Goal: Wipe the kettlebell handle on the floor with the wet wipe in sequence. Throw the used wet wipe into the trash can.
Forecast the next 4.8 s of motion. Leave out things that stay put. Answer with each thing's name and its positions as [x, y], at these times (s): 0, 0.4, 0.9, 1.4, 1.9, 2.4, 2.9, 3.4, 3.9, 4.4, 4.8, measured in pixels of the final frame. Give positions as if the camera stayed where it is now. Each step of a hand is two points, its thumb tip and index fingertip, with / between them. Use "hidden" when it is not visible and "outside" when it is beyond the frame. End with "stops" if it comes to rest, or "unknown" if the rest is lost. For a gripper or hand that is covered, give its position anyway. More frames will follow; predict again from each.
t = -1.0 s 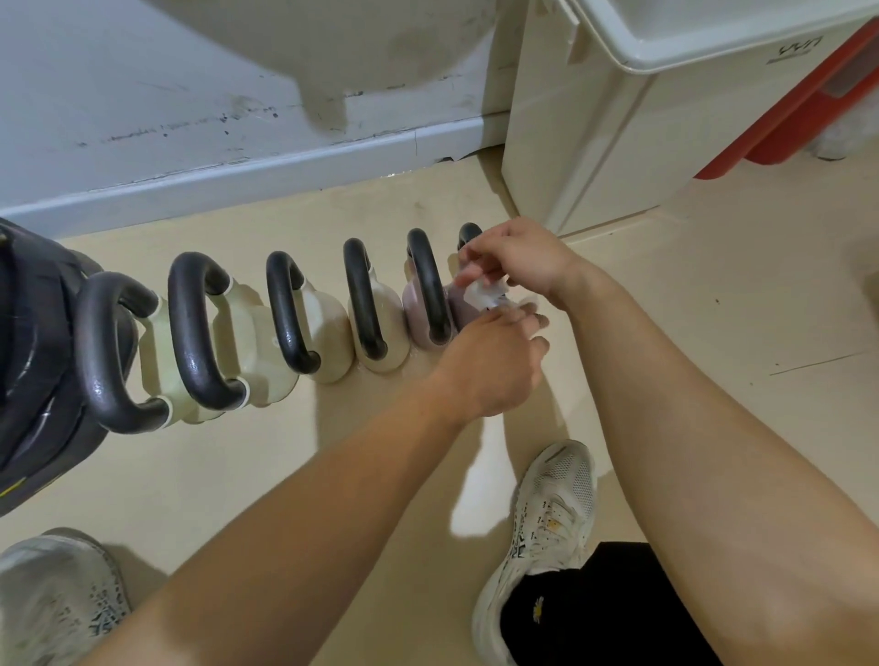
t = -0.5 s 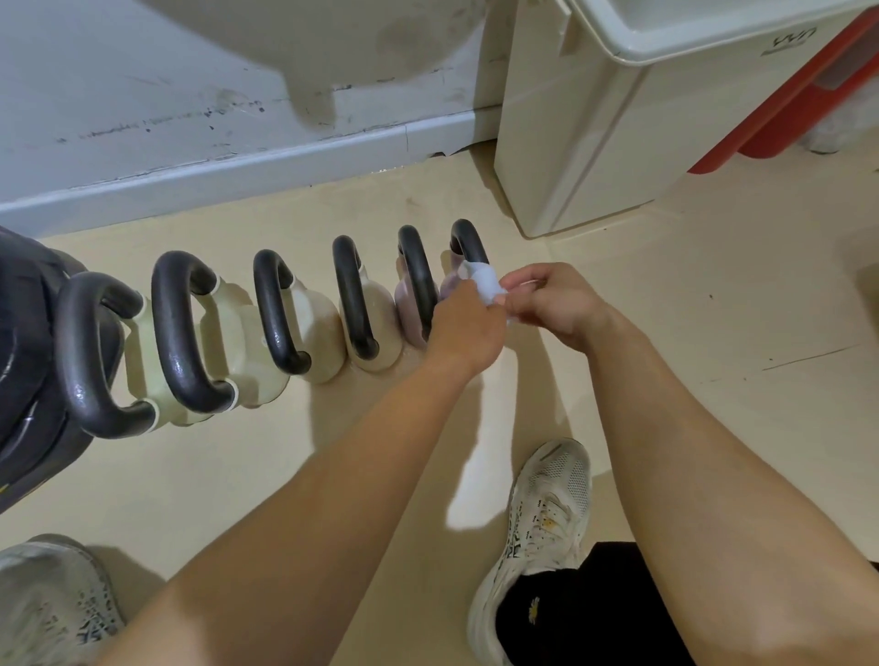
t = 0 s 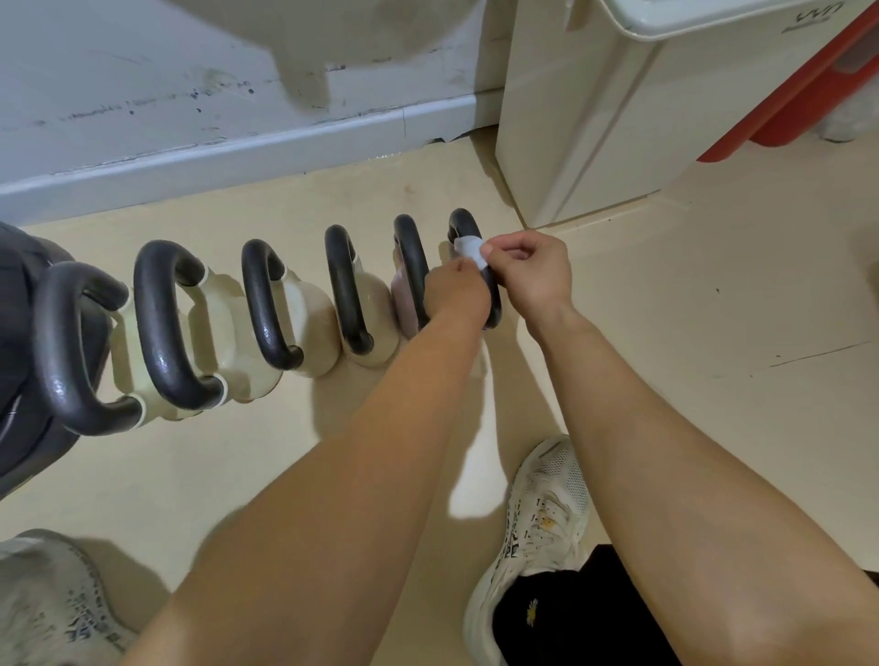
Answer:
white wet wipe: [470, 250] [473, 257] [489, 306] [488, 310] [486, 313] [487, 305] [476, 227] [480, 234] [483, 240] [482, 332] [501, 215]
left hand: [467, 266]/[476, 273] [470, 255]/[480, 264] [481, 320]/[490, 309] [481, 318]/[497, 306] [474, 324]/[477, 317] [491, 320]/[480, 311] [473, 228]/[474, 234] [455, 204]/[456, 198] [473, 257]/[487, 244] [490, 396]/[476, 343] [483, 305]/[477, 343]
right hand: [485, 255]/[484, 250] [483, 268]/[488, 263] [500, 325]/[504, 312] [496, 333]/[488, 317] [499, 329]/[492, 317] [504, 311]/[502, 299] [478, 233]/[478, 220] [477, 224]/[462, 220] [488, 260]/[488, 236] [495, 359]/[484, 335] [573, 210]/[528, 163]

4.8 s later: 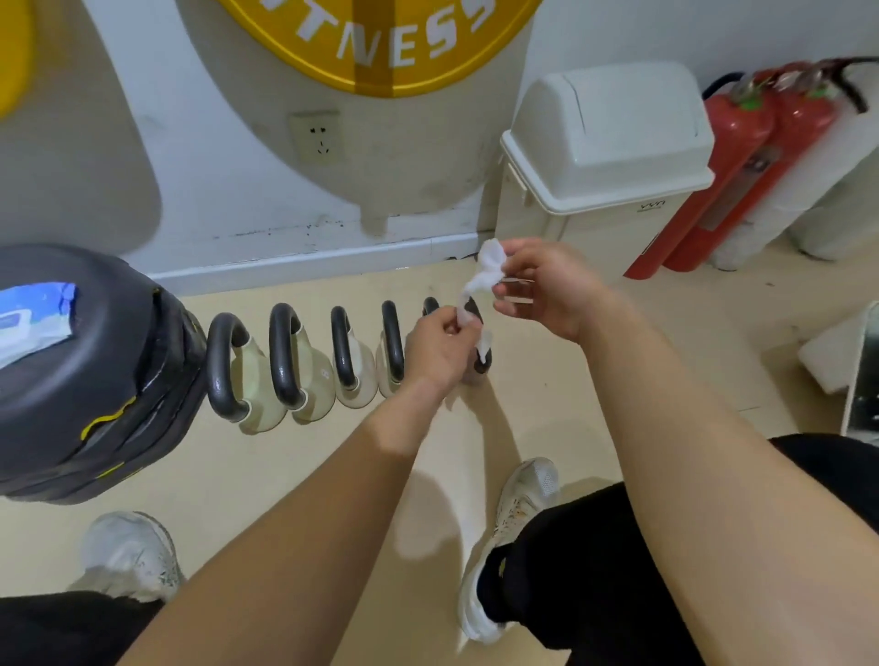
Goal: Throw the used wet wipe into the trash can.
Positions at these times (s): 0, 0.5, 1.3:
white wet wipe: [482, 279] [589, 167] hidden
white trash can swing lid: [635, 117] [635, 117] [633, 78]
left hand: [476, 320]/[473, 338] [594, 161]/[577, 142] [575, 145]/[580, 140]
right hand: [507, 276]/[490, 259] [587, 184]/[587, 185] [647, 127]/[649, 129]

